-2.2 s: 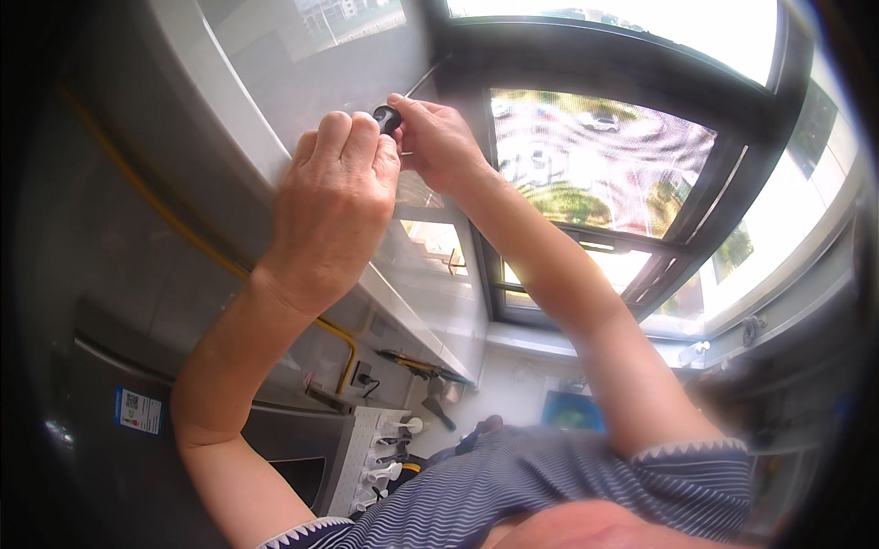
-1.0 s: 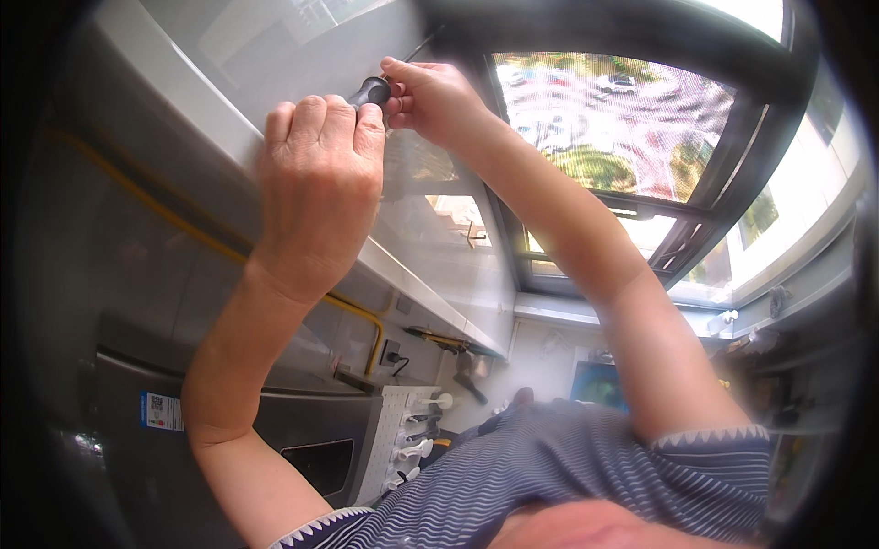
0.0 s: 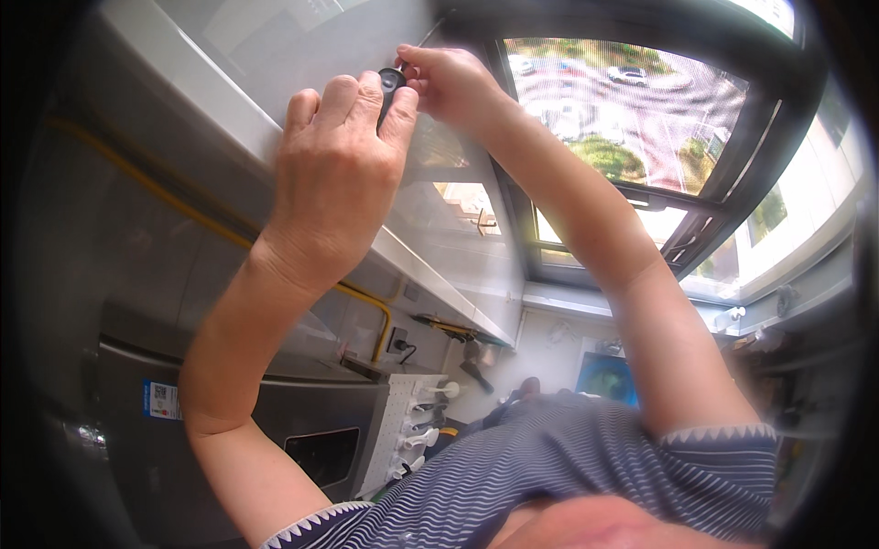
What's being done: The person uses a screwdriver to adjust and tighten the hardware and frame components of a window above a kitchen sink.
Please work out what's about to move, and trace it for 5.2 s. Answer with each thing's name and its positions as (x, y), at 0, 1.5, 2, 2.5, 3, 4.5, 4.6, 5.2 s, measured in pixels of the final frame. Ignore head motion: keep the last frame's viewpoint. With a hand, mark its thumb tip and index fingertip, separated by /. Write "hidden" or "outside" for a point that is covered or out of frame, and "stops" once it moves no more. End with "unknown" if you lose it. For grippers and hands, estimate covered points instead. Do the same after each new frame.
black and yellow screwdriver: (390, 82) (386, 83) (388, 85) (384, 75) (395, 86) (474, 54) (468, 46) (467, 62)
left hand: (386, 126)/(393, 101) (382, 120)/(390, 100) (384, 124)/(391, 104) (378, 112)/(386, 91) (401, 130)/(406, 103) (456, 28)/(467, 31) (451, 24)/(462, 25) (445, 29)/(456, 29)
right hand: (399, 49)/(396, 65) (400, 51)/(395, 64) (400, 50)/(397, 65) (399, 44)/(395, 61) (398, 62)/(403, 89) (487, 122)/(460, 94) (474, 109)/(453, 65) (476, 125)/(413, 101)

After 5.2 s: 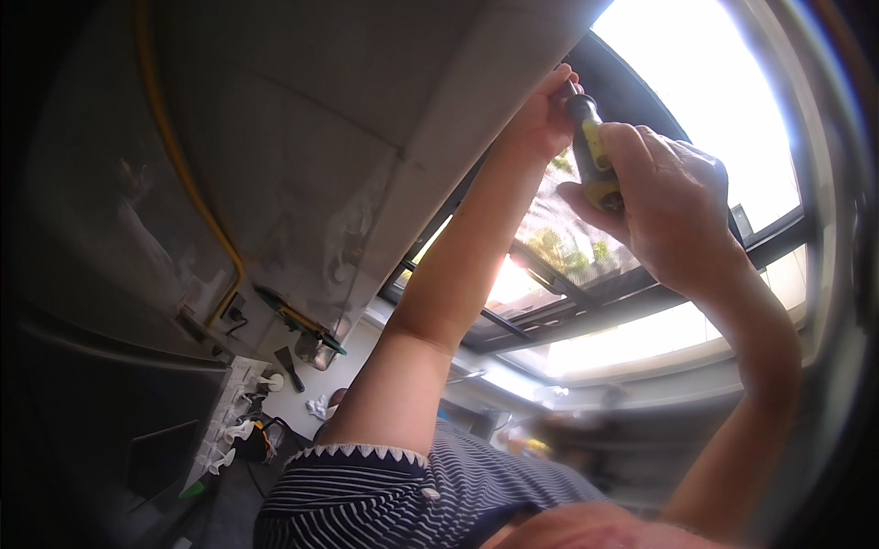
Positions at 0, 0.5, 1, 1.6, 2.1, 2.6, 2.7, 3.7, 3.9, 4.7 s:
black and yellow screwdriver: (585, 121) (577, 113) (587, 130) (615, 123) (621, 128) (653, 110) (654, 117) (650, 118) (661, 103) (669, 97)
left hand: (557, 66)/(564, 75) (554, 65)/(565, 76) (563, 76)/(574, 88) (566, 71)/(578, 77) (568, 71)/(583, 82) (588, 72)/(598, 77) (583, 70)/(593, 75) (582, 64)/(588, 73) (582, 63)/(594, 71) (583, 59)/(594, 68)
right hand: (593, 188)/(586, 132) (582, 185)/(600, 147) (606, 208)/(588, 192) (633, 188)/(636, 134) (640, 191)/(645, 143) (667, 154)/(683, 120) (668, 160)/(681, 121) (677, 167)/(663, 120) (682, 149)/(692, 106) (687, 146)/(686, 98)

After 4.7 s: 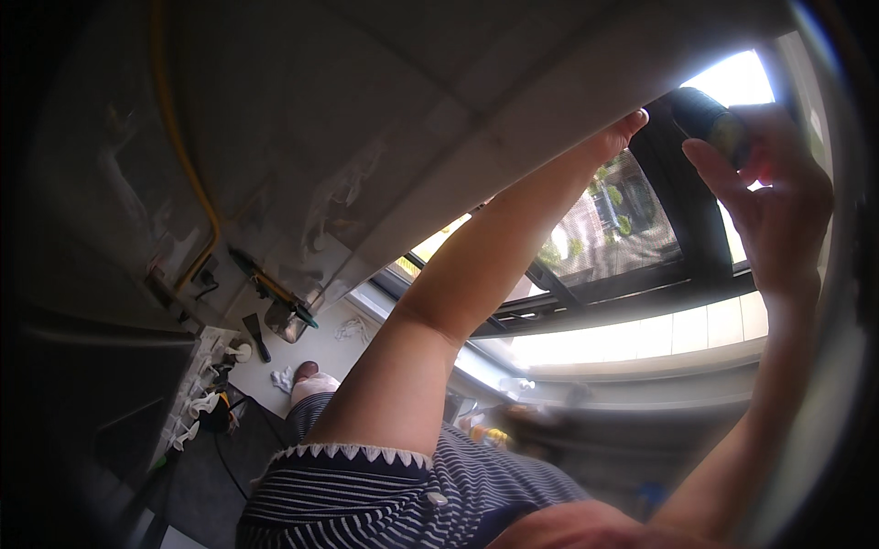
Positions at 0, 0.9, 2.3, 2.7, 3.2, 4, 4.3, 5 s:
black and yellow screwdriver: (696, 113) (687, 103) (690, 103) (695, 98) (693, 94) (675, 105) (684, 94) (686, 99)
left hand: (610, 57)/(620, 68) (601, 55)/(610, 68) (619, 54)/(630, 69) (620, 55)/(630, 74) (631, 59)/(639, 75) (606, 49)/(615, 64) (608, 44)/(616, 59) (625, 56)/(636, 72)
right hand: (712, 165)/(723, 120) (710, 150)/(727, 113) (711, 139)/(721, 106) (708, 136)/(712, 98) (719, 143)/(714, 96) (701, 147)/(691, 91) (696, 139)/(699, 85) (700, 144)/(708, 99)

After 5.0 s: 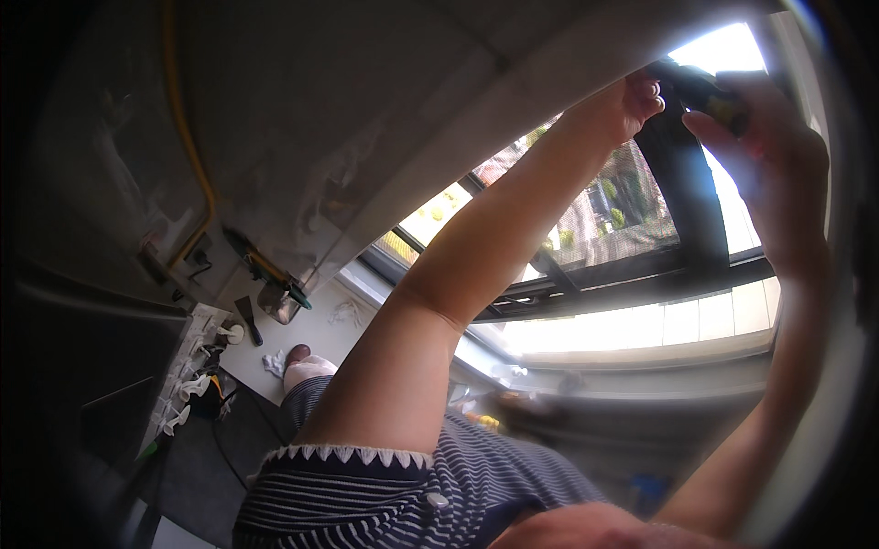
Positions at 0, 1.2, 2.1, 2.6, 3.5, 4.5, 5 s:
black and yellow screwdriver: (688, 85) (685, 70) (699, 59) (694, 84) (693, 79) (703, 70) (692, 64)
right hand: (702, 127)/(710, 83) (727, 133)/(726, 94) (697, 100)/(710, 67) (709, 128)/(726, 97) (701, 109)/(710, 79) (705, 100)/(710, 50) (715, 131)/(719, 79)

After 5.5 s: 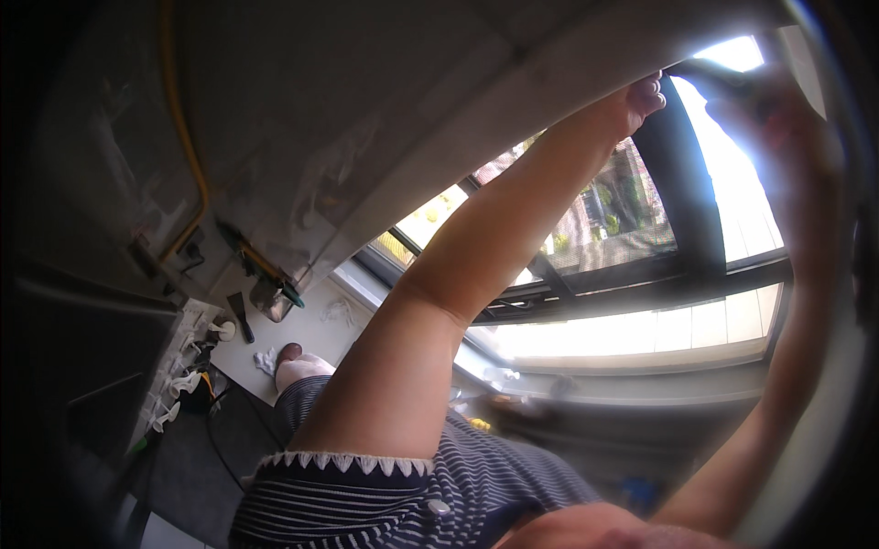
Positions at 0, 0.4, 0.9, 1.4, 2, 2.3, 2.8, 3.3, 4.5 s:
black and yellow screwdriver: (709, 77) (714, 92) (711, 91) (707, 80) (703, 111) (694, 108) (709, 117) (750, 191) (687, 150)
left hand: (634, 41)/(643, 59) (634, 47)/(645, 61) (631, 48)/(643, 64) (645, 51)/(656, 66) (651, 68)/(663, 77) (649, 67)/(662, 77) (621, 93)/(633, 107) (662, 132)/(664, 114) (641, 100)/(651, 121)
right hand: (724, 119)/(741, 94) (729, 135)/(740, 92) (714, 131)/(740, 115) (718, 80)/(713, 53) (731, 163)/(730, 126) (728, 167)/(719, 124) (734, 176)/(738, 142) (757, 248)/(780, 226) (703, 207)/(726, 184)

